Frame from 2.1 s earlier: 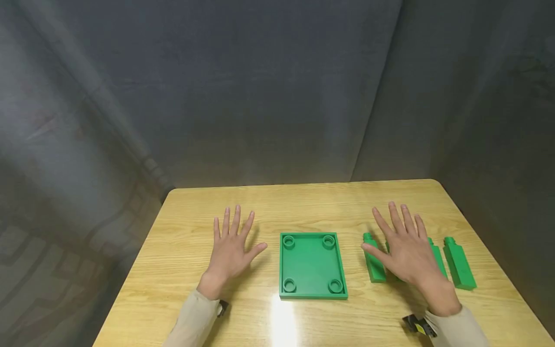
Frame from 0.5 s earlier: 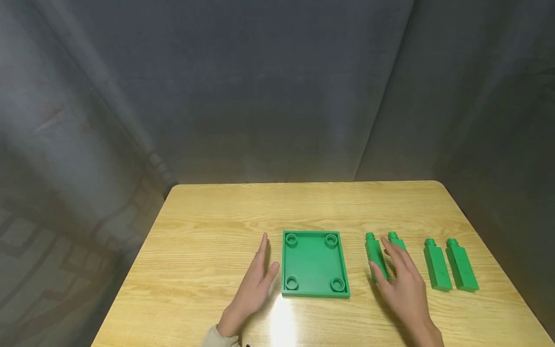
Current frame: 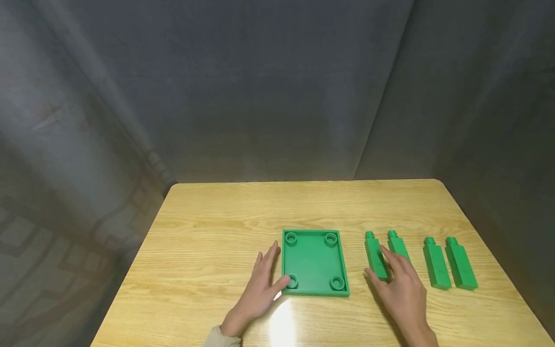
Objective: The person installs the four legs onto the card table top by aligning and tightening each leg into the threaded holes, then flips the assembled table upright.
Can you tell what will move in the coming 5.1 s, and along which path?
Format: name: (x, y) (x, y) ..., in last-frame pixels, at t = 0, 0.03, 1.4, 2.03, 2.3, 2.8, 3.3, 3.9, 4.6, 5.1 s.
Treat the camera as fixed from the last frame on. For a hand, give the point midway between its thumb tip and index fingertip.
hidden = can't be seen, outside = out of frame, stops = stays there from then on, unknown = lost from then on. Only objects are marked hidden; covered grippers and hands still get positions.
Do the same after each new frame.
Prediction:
green table leg: (376, 255) (376, 255) (376, 253) (375, 250) (369, 241) (334, 224) (306, 217) (293, 217) (290, 224) (292, 225)
left hand: (285, 261) (286, 262) (293, 272) stops
right hand: (380, 262) (380, 262) (394, 259) (394, 254) (385, 244) (343, 220) (312, 206) (296, 204) (291, 214) (291, 218)

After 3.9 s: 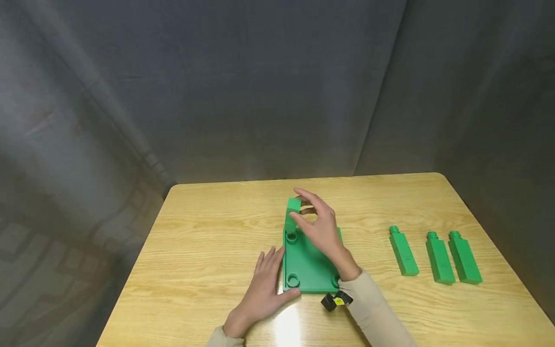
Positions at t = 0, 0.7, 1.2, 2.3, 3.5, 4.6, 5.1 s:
right hand: (295, 203) (290, 213) (291, 216) (293, 217) (291, 220) (291, 220) (292, 213)

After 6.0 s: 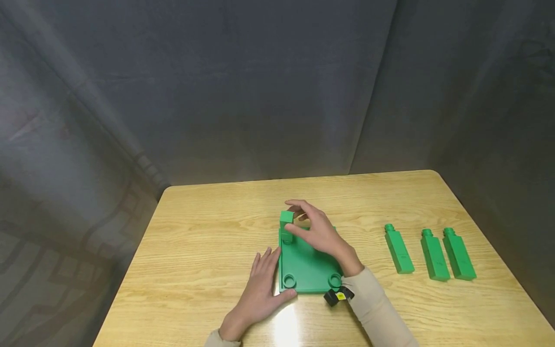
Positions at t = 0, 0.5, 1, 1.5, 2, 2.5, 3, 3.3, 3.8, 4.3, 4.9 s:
right hand: (288, 216) (287, 216) (290, 222) (288, 216) (289, 221) (287, 215) (287, 220) (288, 223) (288, 224) (288, 218) (323, 228)

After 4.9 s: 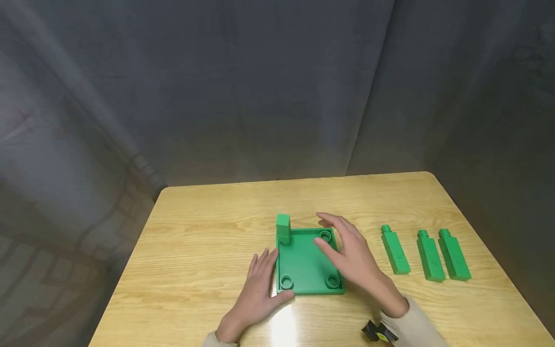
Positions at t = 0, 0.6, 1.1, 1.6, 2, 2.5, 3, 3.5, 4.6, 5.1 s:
green table leg: (395, 251) (395, 251) (395, 251) (394, 249) (395, 249) (390, 248) (388, 246) (391, 248) (343, 225) (330, 221)
right hand: (320, 228) (381, 244) (395, 246) (400, 254) (403, 255) (406, 251) (411, 246) (412, 245) (353, 215) (336, 212)

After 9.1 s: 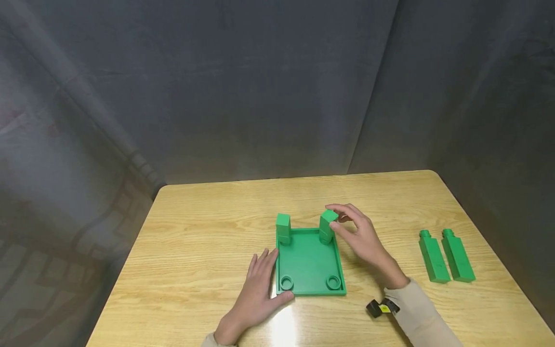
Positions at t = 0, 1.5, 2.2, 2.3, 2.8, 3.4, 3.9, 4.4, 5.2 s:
right hand: (333, 217) (333, 221) (334, 215) (334, 216) (336, 222) (334, 217) (335, 220) (335, 218) (382, 241)

